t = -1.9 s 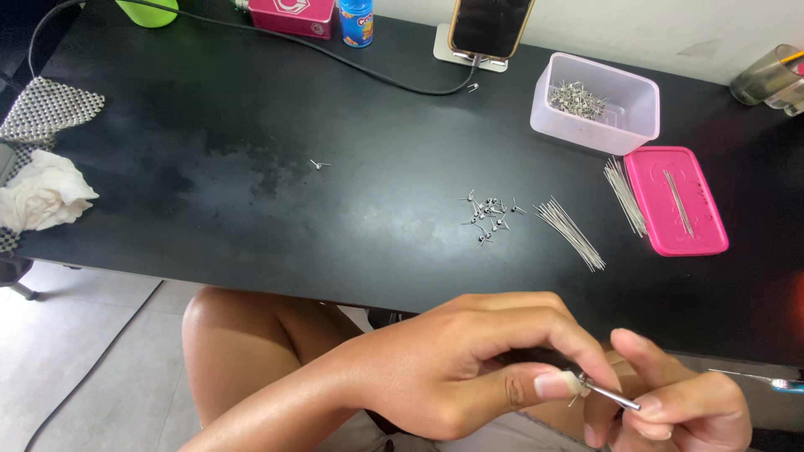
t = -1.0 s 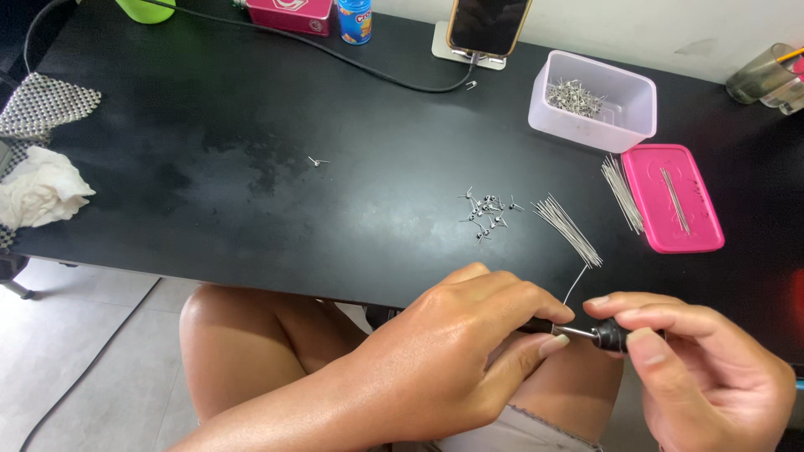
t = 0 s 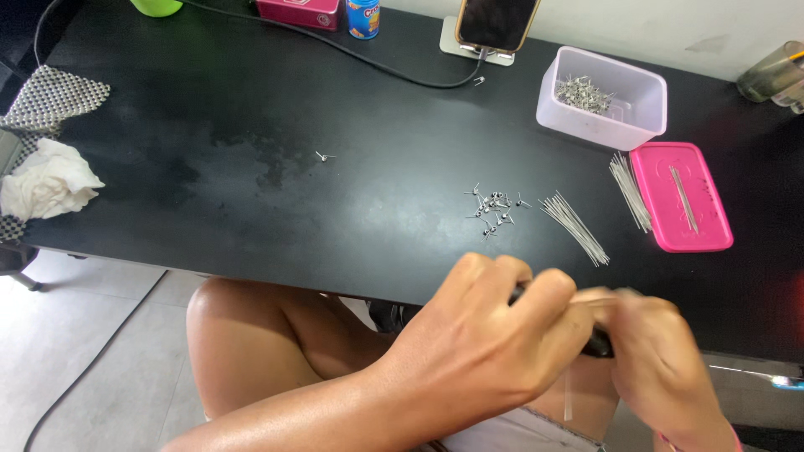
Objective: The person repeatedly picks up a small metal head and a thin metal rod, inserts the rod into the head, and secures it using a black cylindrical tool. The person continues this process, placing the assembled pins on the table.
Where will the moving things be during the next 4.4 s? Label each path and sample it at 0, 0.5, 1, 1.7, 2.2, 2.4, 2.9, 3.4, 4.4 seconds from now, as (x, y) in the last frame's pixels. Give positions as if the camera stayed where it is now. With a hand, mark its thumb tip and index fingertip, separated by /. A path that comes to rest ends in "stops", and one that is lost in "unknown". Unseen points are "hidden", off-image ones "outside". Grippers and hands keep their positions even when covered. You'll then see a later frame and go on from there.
black-handled coiling tool with steel rod: (518, 295) (530, 305) (542, 314) (541, 315) (540, 316) (537, 312) (515, 294) (538, 313) (495, 286)
black cylindrical winding cap: (598, 343) (592, 335) (598, 350) (578, 332) (593, 352) (602, 341) (572, 323) (590, 350) (588, 344)
thin metal wire: (568, 392) (595, 299) hidden hidden hidden hidden hidden hidden hidden
left hand: (560, 293)/(554, 321) (532, 302)/(534, 321) (599, 326)/(546, 321) (530, 305)/(529, 323) (545, 294)/(535, 332) (548, 299)/(534, 329) (523, 307)/(518, 317) (531, 291)/(527, 334) (533, 295)/(531, 326)
right hand: (608, 306)/(548, 335) (576, 340)/(595, 321) (614, 299)/(574, 296) (574, 343)/(591, 336) (618, 334)/(584, 284) (583, 336)/(576, 282) (568, 342)/(583, 329) (610, 314)/(572, 286) (612, 303)/(586, 256)

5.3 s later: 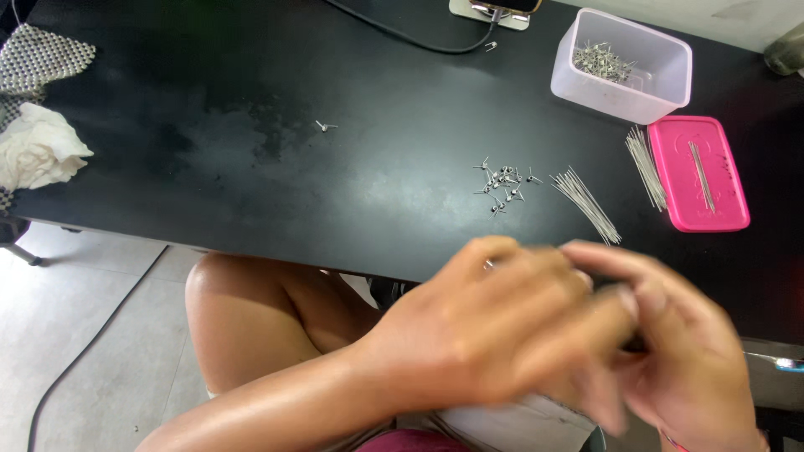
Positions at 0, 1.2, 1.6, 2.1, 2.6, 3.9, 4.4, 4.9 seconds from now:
black-handled coiling tool with steel rod: (491, 264) (488, 204) (496, 199) (524, 228) (576, 339) (554, 287) (552, 292) (553, 294)
black cylindrical winding cap: (634, 339) (621, 238) (635, 246) (642, 300) (652, 372) (635, 298) (634, 306) (593, 310)
thin metal wire: hidden hidden hidden (597, 261) (617, 344) (590, 248) (579, 249) (590, 262)
left hand: (645, 422)/(620, 297) (509, 223)/(487, 199) (516, 224)/(512, 188) (540, 243)/(537, 221) (560, 309)/(559, 308) (568, 305)/(584, 285) (566, 307)/(577, 284) (548, 283)/(546, 306)
right hand: (640, 284)/(573, 255) (601, 215)/(599, 221) (605, 211)/(599, 223) (646, 284)/(636, 284) (649, 332)/(644, 355) (643, 309)/(648, 273) (616, 317)/(653, 286) (597, 265)/(628, 323)

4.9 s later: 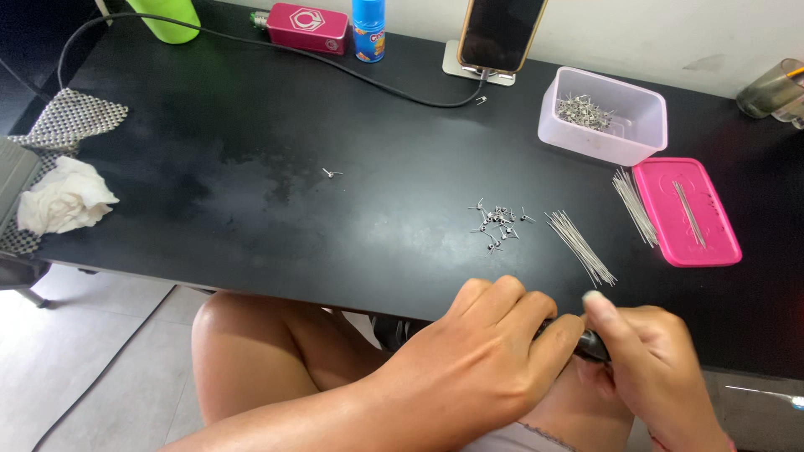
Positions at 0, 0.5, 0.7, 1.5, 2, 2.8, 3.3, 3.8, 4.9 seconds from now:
black cylindrical winding cap: (592, 345) (592, 341) (597, 348) (593, 360) (585, 350) (587, 367) (580, 347) (590, 365) (589, 366)
thin metal wire: (576, 295) (587, 308) (591, 312) hidden hidden hidden hidden hidden hidden
left hand: (539, 315)/(539, 338) (530, 294)/(522, 338) (550, 316)/(536, 333) (539, 313)/(534, 343) (520, 315)/(517, 343) (542, 315)/(545, 332) (531, 317)/(534, 326) (530, 314)/(531, 345) (521, 309)/(528, 343)
right hand: (591, 299)/(627, 358) (570, 341)/(586, 334) (590, 357)/(601, 326) (605, 351)/(581, 307) (569, 366)/(585, 340) (606, 349)/(580, 294) (579, 365)/(596, 359) (618, 360)/(583, 303) (612, 332)/(577, 303)

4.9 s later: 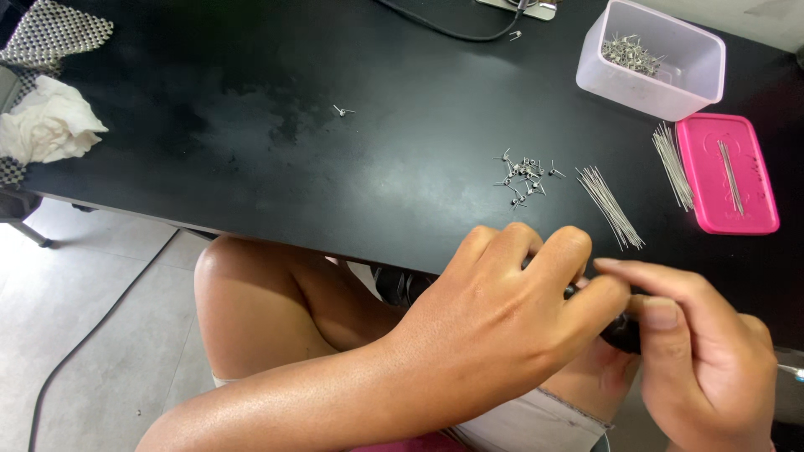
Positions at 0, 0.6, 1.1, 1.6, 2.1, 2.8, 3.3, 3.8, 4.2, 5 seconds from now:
black-handled coiling tool with steel rod: (569, 291) (536, 270) (536, 265) (511, 179) (577, 213) (607, 338) (593, 321) (580, 265) (583, 289) (584, 281)
black cylindrical winding cap: (622, 333) (639, 323) (674, 251) (684, 284) (697, 326) hidden hidden (648, 297) (670, 307) (626, 306)
thin metal wire: hidden hidden hidden hidden (623, 270) (656, 352) (611, 354) (635, 236) (622, 248) (620, 303)
left hand: (560, 268)/(568, 306) (650, 313)/(650, 319) (544, 302)/(538, 256) (526, 194)/(500, 172) (601, 241)/(611, 219) (592, 304)/(588, 304) (601, 338)/(630, 326) (588, 278)/(612, 262) (606, 310)/(609, 288) (596, 298)/(590, 298)
right hand: (655, 298)/(613, 266) (701, 286)/(588, 255) (640, 236)/(622, 218) (635, 204)/(638, 213) (656, 291)/(655, 283) (677, 348)/(672, 378) (666, 379)/(657, 390) (674, 265)/(652, 266) (682, 316)/(683, 291) (642, 266)/(655, 320)

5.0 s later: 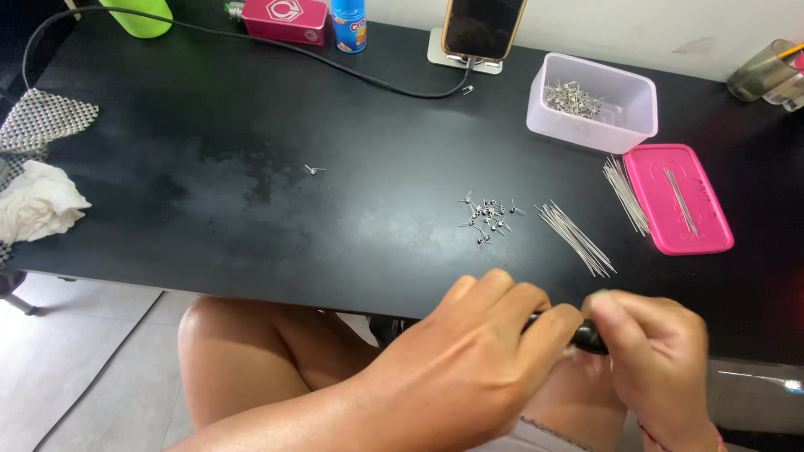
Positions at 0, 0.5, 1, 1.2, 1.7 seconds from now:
black-handled coiling tool with steel rod: (534, 320) (536, 308) (556, 331) (552, 330) (540, 327)
black cylindrical winding cap: (590, 336) (599, 331) (592, 340) (594, 354) (594, 363)
thin metal wire: (563, 340) (567, 373) (593, 294) hidden hidden
left hand: (545, 336)/(542, 336) (534, 292)/(530, 319) (543, 315)/(560, 305) (611, 366)/(530, 339) (543, 303)/(539, 339)
right hand: (599, 297)/(619, 349) (594, 353)/(585, 298) (577, 344)/(613, 323) (616, 301)/(582, 278) (610, 331)/(561, 289)

